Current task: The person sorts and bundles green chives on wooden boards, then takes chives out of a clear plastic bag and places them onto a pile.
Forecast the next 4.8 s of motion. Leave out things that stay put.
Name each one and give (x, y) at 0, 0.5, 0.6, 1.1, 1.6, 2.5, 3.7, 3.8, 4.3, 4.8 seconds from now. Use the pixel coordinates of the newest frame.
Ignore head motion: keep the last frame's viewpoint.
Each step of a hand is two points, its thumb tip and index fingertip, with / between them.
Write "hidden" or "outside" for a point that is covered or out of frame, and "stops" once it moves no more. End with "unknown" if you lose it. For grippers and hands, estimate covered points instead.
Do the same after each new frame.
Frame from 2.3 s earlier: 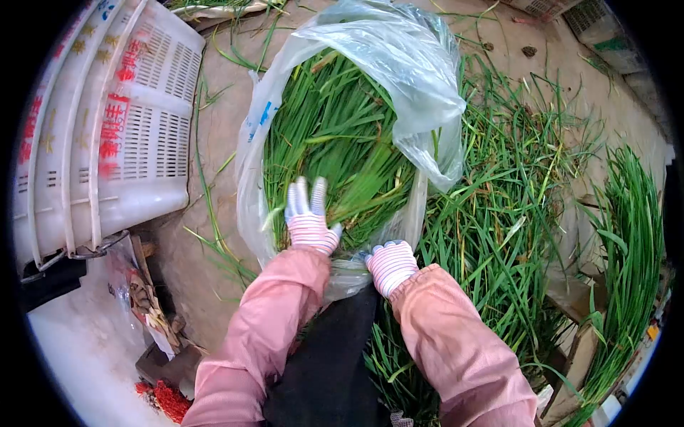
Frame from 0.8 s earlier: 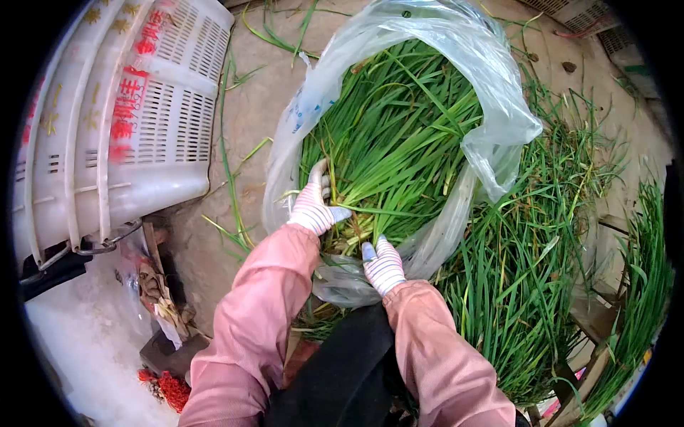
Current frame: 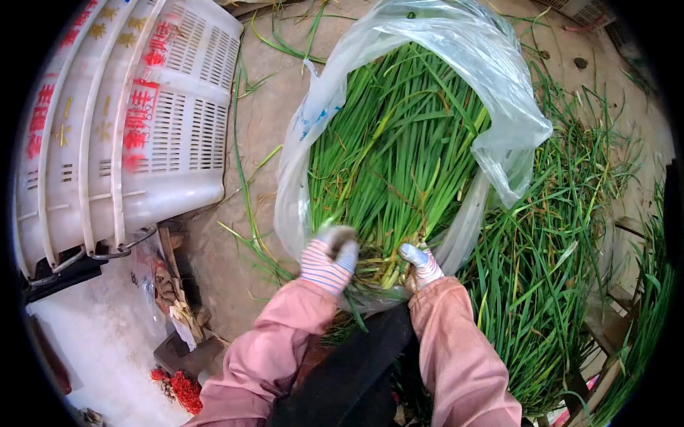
large bunch of green chives: (398, 171) (393, 168) (391, 169) (388, 172) (394, 168) (407, 173) (393, 171) (394, 171) (405, 162) (460, 193)
clear plastic bag: (411, 139) (413, 142) (411, 142) (411, 140) (418, 136) (406, 146) (405, 118) stops
left hand: (351, 247)/(347, 230) (317, 223)/(306, 199) (315, 228)/(312, 202) (306, 227)/(324, 214) (337, 241)/(343, 226) (286, 261)/(272, 235) (309, 186)/(365, 175) (318, 183)/(368, 176) (372, 194)/(395, 191) (442, 253)/(474, 250)
right hand: (402, 247)/(397, 232) (359, 236)/(372, 215) (361, 237)/(372, 216) (398, 239)/(374, 229) (423, 237)/(397, 224) (439, 244)/(419, 230) (450, 248)/(432, 232) (442, 248)/(428, 235) (450, 213)/(439, 205) (521, 266)/(484, 244)

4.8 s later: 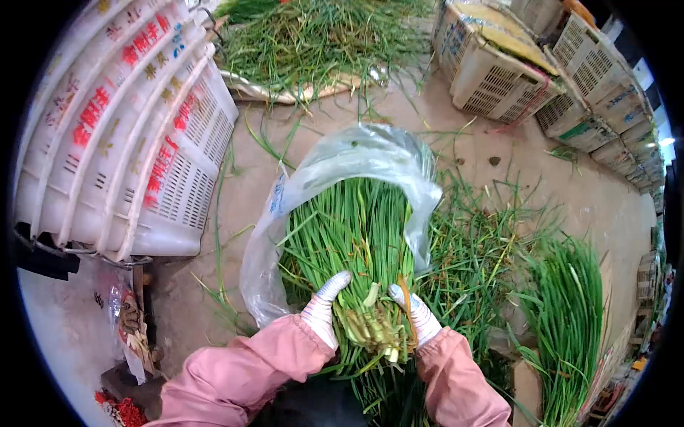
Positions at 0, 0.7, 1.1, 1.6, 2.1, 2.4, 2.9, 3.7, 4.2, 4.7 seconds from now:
large bunch of green chives: (358, 256) (426, 402) (576, 338) (541, 345) (554, 324) (574, 322) (565, 320) (574, 342) (576, 299) (576, 299)
left hand: (346, 276)/(368, 284) outside outside outside (558, 407)/(557, 398) (573, 399)/(565, 394) (566, 411)/(552, 401) (346, 320)/(330, 297) (363, 265)/(344, 229) (346, 248)/(331, 232)
right hand: (393, 290)/(378, 286) outside unknown

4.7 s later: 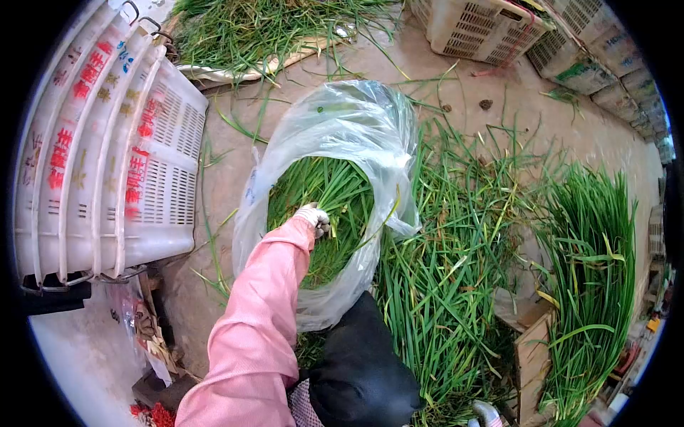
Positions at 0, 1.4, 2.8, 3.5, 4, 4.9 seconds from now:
small bunch of green chives: (337, 192) (381, 204) (419, 215) (400, 213) stops
left hand: (329, 218)/(314, 203) (336, 211)/(331, 204) (391, 228)/(377, 224) (389, 243)/(385, 221) (352, 207)/(340, 182) (370, 244)/(374, 229)
right hand: (474, 421)/(478, 406) (390, 221)/(382, 219) (417, 216)/(412, 211) (392, 218)/(393, 208) stops

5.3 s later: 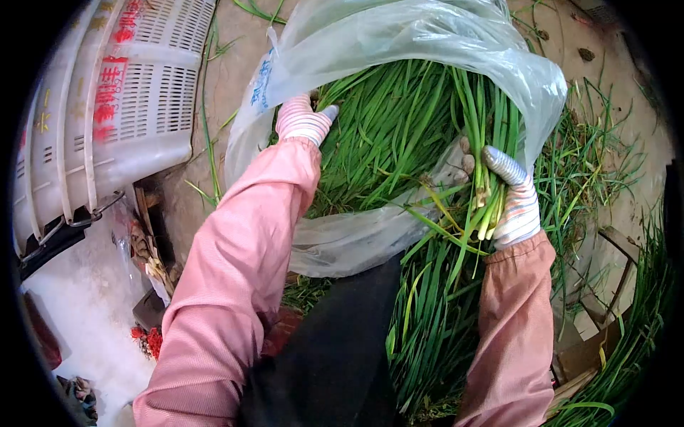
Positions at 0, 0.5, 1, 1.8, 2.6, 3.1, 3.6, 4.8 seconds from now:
clear plastic bag: (390, 107) (390, 107) (390, 107) (390, 107) (381, 89) (366, 76) (389, 82) (389, 82)
small bunch of green chives: (486, 144) (476, 145) (499, 158) (499, 171) (487, 201) (462, 243) (476, 251) (492, 243)
left hand: (330, 110)/(309, 93) (433, 186)/(424, 162) (447, 127)/(455, 88) (472, 183)/(481, 162) (365, 229)/(385, 192) (340, 236)/(344, 194) (423, 261)/(427, 251) (266, 201)/(262, 179)
right hand: (489, 153)/(476, 134) (478, 155)/(468, 137) (517, 162)/(488, 148) (494, 188)/(492, 145) (500, 242)/(482, 224) (480, 303)/(454, 260) (482, 295)/(467, 255) (509, 298)/(485, 251)

